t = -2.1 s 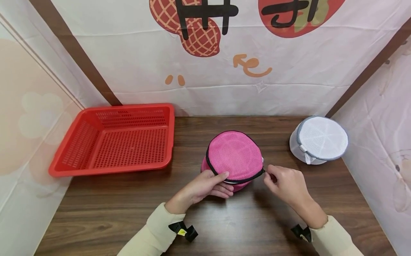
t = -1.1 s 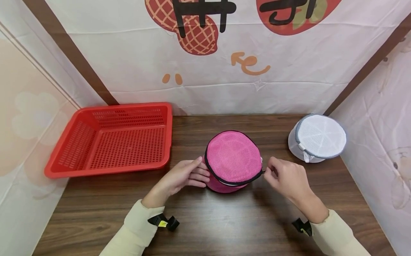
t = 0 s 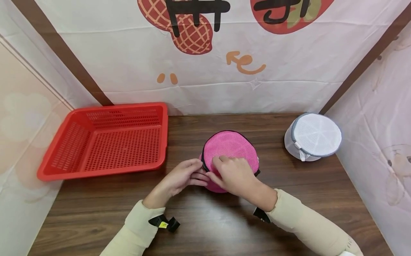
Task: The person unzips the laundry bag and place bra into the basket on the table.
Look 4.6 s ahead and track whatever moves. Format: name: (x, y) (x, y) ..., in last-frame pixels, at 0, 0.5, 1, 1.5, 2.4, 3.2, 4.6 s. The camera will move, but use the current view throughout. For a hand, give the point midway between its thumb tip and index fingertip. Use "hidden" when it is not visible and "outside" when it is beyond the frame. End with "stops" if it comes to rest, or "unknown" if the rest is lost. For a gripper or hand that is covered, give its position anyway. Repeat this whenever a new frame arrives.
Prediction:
right hand: (206, 172) (206, 171) (205, 171) (204, 171) (206, 172) (213, 165) (261, 148)

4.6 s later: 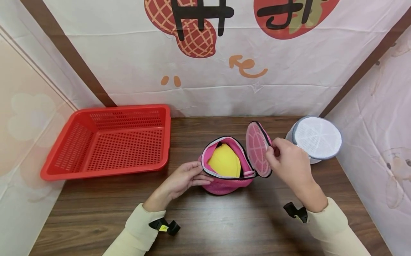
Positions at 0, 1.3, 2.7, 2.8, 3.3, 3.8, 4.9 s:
right hand: (264, 150) (285, 164) (280, 179) (280, 180) (278, 181) (280, 179) (249, 181)

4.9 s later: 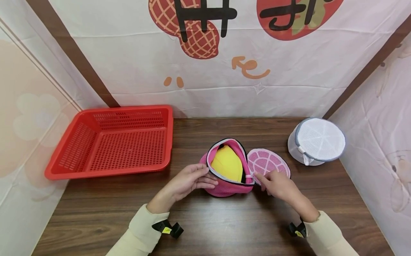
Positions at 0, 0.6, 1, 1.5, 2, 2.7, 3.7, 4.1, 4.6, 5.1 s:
left hand: (204, 172) (205, 172) (209, 177) (221, 170) (228, 167) (229, 170) (229, 173) (227, 170) (224, 169) (221, 164)
right hand: (251, 182) (242, 186) (242, 188) (243, 188) (243, 189) (244, 192) stops

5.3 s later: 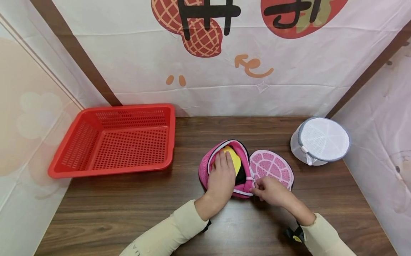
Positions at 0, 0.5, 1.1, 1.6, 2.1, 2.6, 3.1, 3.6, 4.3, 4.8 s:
yellow bra with black trim: (228, 161) (229, 158) (230, 156) (231, 155) (233, 152) (240, 156) (227, 144) (212, 137) (177, 123) (153, 117)
left hand: (220, 158) (217, 155) (219, 157) (220, 155) (221, 152) (224, 150) (210, 137) (196, 128) (161, 110) (138, 107)

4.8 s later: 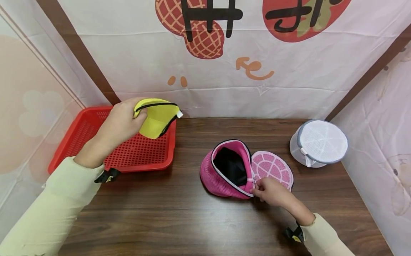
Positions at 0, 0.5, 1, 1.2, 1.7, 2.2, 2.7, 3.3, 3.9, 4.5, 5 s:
yellow bra with black trim: (155, 117) (149, 119) (153, 123) (153, 122) (155, 124) (154, 129) (153, 139) (152, 146) stops
left hand: (140, 107) (137, 113) (144, 120) (145, 121) (146, 119) (145, 127) (150, 141) (151, 140) (167, 143) (196, 148) (224, 157)

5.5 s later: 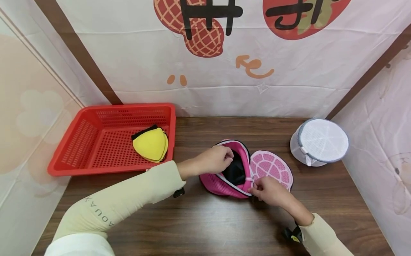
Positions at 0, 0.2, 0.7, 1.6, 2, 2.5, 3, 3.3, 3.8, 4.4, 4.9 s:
black bra: (233, 169) (233, 169) (233, 168) (230, 167) (230, 168) (230, 169) (230, 169) (230, 170) (232, 171) (235, 166) (235, 159)
left hand: (224, 158) (220, 160) (219, 164) (220, 162) (220, 160) (221, 163) (220, 163) (218, 162) (218, 174) (223, 165) (226, 156)

